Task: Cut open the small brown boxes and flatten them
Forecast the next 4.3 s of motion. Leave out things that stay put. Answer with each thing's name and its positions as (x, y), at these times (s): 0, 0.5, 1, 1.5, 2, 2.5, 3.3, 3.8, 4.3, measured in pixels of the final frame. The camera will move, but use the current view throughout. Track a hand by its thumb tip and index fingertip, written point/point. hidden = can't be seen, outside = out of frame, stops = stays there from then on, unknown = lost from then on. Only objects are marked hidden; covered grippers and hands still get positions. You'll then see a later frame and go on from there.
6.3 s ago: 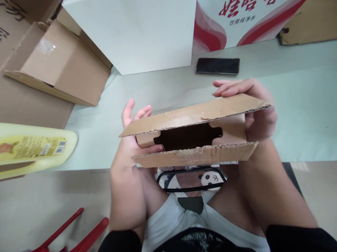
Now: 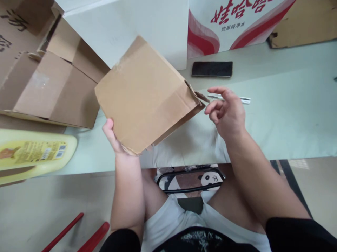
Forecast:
small brown cardboard box: (147, 97) (152, 99) (147, 116) (172, 105) (179, 106) (162, 104) (174, 105) (211, 76) (222, 67)
left hand: (109, 116)/(123, 107) (115, 118)/(126, 108) (115, 126)/(120, 110) (131, 139)/(131, 125) (137, 139)/(134, 124) (131, 134)/(126, 128) (143, 117)/(137, 116) (180, 150)/(177, 150) outside/(258, 241)
right hand: (225, 85)/(209, 92) (200, 109)/(192, 92) (189, 117)/(182, 105) (231, 96)/(220, 94) (243, 115)/(231, 76) (209, 100)/(216, 85) (207, 106)/(206, 101) (247, 85)/(242, 80) (264, 78)/(254, 74)

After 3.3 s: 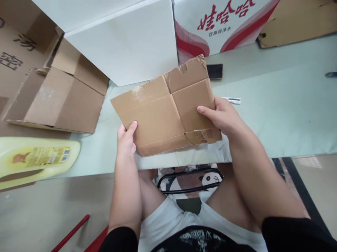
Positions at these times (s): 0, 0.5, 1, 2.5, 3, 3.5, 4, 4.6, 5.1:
small brown cardboard box: (167, 109) (195, 82) (201, 73) outside (293, 21) stops
small brown cardboard box: (57, 100) (57, 100) (57, 100) (57, 100) (57, 100) (57, 100) (57, 100) (75, 115) (153, 103)
left hand: (137, 121)/(133, 120) (172, 151)/(169, 152) outside/(247, 239) unknown
right hand: (194, 109)/(195, 104) (228, 88)/(226, 84) (242, 82)/(235, 77) outside/(290, 2) (237, 67)/(241, 82) (144, 140)/(153, 146) (51, 138)/(21, 129) (74, 114)/(70, 120) (176, 117)/(165, 123)

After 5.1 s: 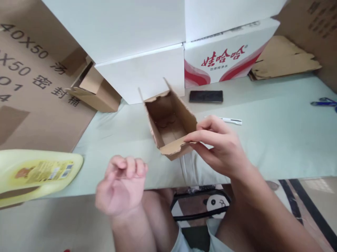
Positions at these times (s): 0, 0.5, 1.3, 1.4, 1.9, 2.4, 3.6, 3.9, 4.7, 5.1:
small brown cardboard box: (171, 122) (168, 126) (170, 118) (169, 119) (170, 127) (168, 125) (170, 144) (178, 139) (186, 136) (188, 136)
left hand: (112, 174)/(127, 169) (125, 132)/(123, 134) (155, 148)/(142, 136) (152, 149)/(140, 138) (160, 154)/(147, 146) (173, 155)/(163, 146) (95, 161)/(111, 148) (129, 150)/(148, 146) (154, 138)/(156, 131) (154, 137)/(155, 130)
right hand: (193, 136)/(184, 141) (195, 140)/(186, 140) (186, 148)/(170, 127) (186, 150)/(169, 128) (192, 153)/(185, 130) (194, 139)/(200, 127) (189, 143)/(184, 142) (199, 133)/(195, 131) (213, 136)/(212, 137) outside

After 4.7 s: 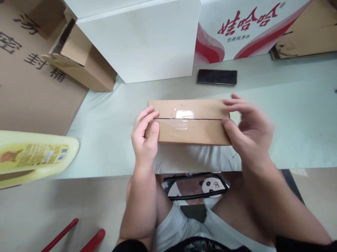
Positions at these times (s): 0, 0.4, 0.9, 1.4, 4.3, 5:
right hand: (230, 122)/(230, 124) outside/(181, 231) unknown

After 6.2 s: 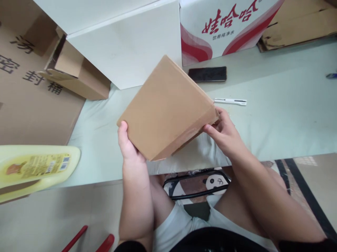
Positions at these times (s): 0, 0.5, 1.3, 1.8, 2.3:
small brown cardboard box: (168, 111) (172, 108) (183, 105) (180, 106) (184, 115)
left hand: (120, 120)/(135, 115) (123, 121)/(139, 114) (155, 136)/(137, 113) (164, 144)/(139, 115) (150, 138)/(148, 123)
right hand: (202, 126)/(208, 109) (221, 123)/(205, 106) (198, 121)/(202, 120) (208, 122)/(211, 112) (232, 106)/(231, 98)

